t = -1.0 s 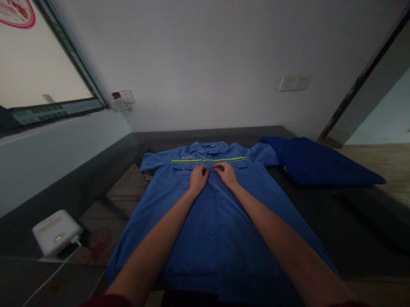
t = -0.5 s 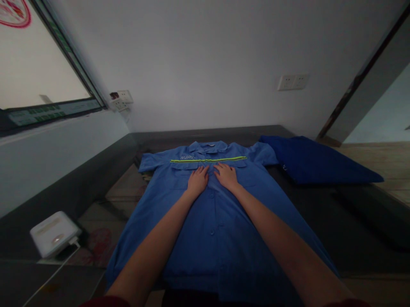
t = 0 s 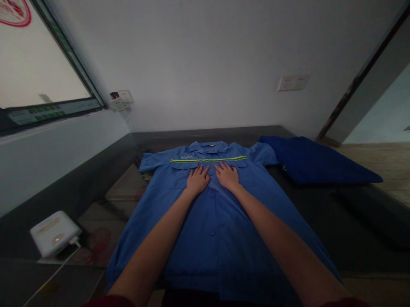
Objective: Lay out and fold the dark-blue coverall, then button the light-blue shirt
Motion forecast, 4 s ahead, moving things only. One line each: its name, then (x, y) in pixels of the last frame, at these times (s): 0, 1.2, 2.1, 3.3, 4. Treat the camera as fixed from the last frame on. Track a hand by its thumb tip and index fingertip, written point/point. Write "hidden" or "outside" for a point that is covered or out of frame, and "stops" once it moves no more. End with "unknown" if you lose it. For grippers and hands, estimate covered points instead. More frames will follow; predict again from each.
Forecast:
left hand: (208, 175)/(208, 167) (209, 195)/(210, 195) (211, 197)/(210, 199) (211, 194)/(211, 194) (208, 194)/(211, 196)
right hand: (217, 171)/(215, 165) (217, 199)/(218, 194) (219, 195)/(218, 195) (216, 191)/(212, 189) (216, 194)/(215, 193)

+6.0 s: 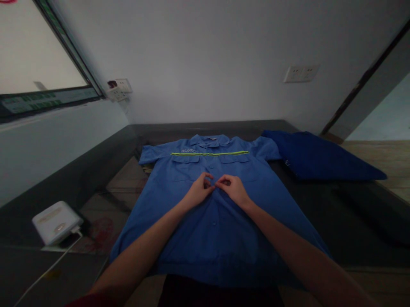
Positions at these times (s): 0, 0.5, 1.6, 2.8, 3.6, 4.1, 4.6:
left hand: (214, 188)/(213, 180) (214, 190)/(214, 180) (213, 189)/(214, 181) (210, 187)/(216, 182) (212, 193)/(218, 184) (208, 220)/(213, 217) (210, 228)/(211, 223)
right hand: (215, 183)/(217, 185) (214, 183)/(217, 184) (215, 184)/(216, 185) (220, 188)/(217, 184) (223, 188)/(219, 187) (215, 236)/(221, 233) (219, 238)/(223, 231)

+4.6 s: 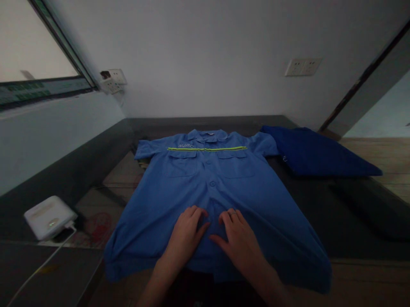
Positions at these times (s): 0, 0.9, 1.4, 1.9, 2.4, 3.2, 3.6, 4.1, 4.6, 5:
left hand: (206, 223)/(208, 218) (210, 222)/(209, 224) (209, 223)/(209, 223) (210, 220)/(211, 222) (211, 222)/(212, 223) (209, 220)/(211, 223) (208, 221)/(211, 222) (208, 221)/(211, 222) (208, 218)/(211, 214) (207, 219)/(208, 208)
right hand: (215, 232)/(219, 226) (222, 229)/(220, 225) (221, 222)/(219, 219) (226, 213)/(224, 213) (222, 220)/(218, 219) (220, 219)/(212, 217) (222, 218)/(215, 221) (219, 220)/(216, 223) (215, 221)/(215, 224) (215, 221)/(215, 225)

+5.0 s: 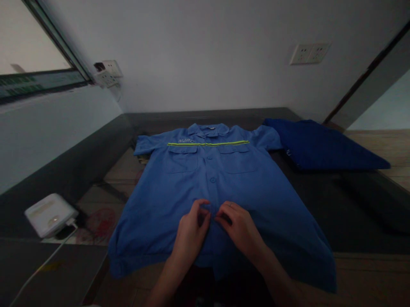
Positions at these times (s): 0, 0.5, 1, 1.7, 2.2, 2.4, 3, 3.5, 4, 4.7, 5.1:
left hand: (209, 215)/(210, 204) (211, 213)/(212, 206) (209, 212)/(211, 206) (209, 216)/(213, 205) (211, 218)/(213, 201) (211, 219)/(214, 202) (210, 219)/(215, 203) (210, 215)/(216, 206) (209, 218)/(214, 206) (146, 191)/(144, 183) (142, 188)/(140, 186)
right hand: (218, 217)/(218, 221) (219, 216)/(219, 223) (218, 217)/(214, 217) (218, 209)/(217, 215) (218, 209)/(217, 213) (218, 209)/(218, 213) (218, 211)/(218, 215) (223, 210)/(218, 207) (225, 214)/(219, 208) (293, 192)/(294, 188) (285, 184)/(286, 186)

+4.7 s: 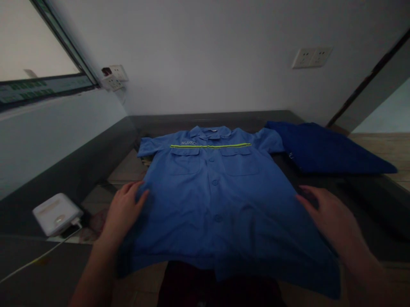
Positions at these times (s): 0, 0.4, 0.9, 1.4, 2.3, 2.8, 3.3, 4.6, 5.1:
left hand: (149, 192)/(147, 184) (145, 189)/(143, 187) (153, 165)/(151, 163) (202, 208)/(204, 207) (214, 223)/(214, 219) (217, 222)/(216, 224) (219, 220)/(220, 222) (215, 216)/(220, 218) (212, 219)/(218, 217)
right hand: (295, 195)/(297, 191) (287, 187)/(288, 189) (276, 163)/(278, 163) (240, 208)/(238, 207) (229, 221)/(224, 221) (231, 215)/(229, 215) (229, 216)/(226, 216) (229, 218)/(222, 216) (224, 214)/(223, 215)

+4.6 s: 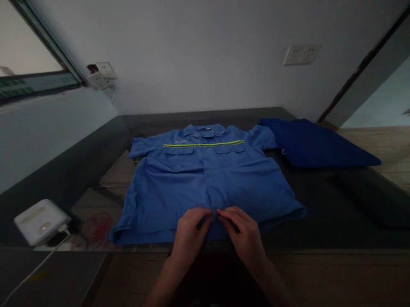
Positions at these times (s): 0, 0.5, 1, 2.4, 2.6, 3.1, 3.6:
left hand: (209, 215)/(214, 216) (207, 218)/(212, 216) (207, 218)/(211, 213) (211, 218)/(207, 209) (210, 217)/(205, 208) (207, 214)/(203, 204) (208, 219)/(209, 207)
right hand: (223, 216)/(216, 214) (218, 213)/(217, 214) (216, 212)/(215, 217) (217, 210)/(218, 216) (216, 210)/(217, 217) (221, 210)/(219, 211) (222, 212)/(218, 213)

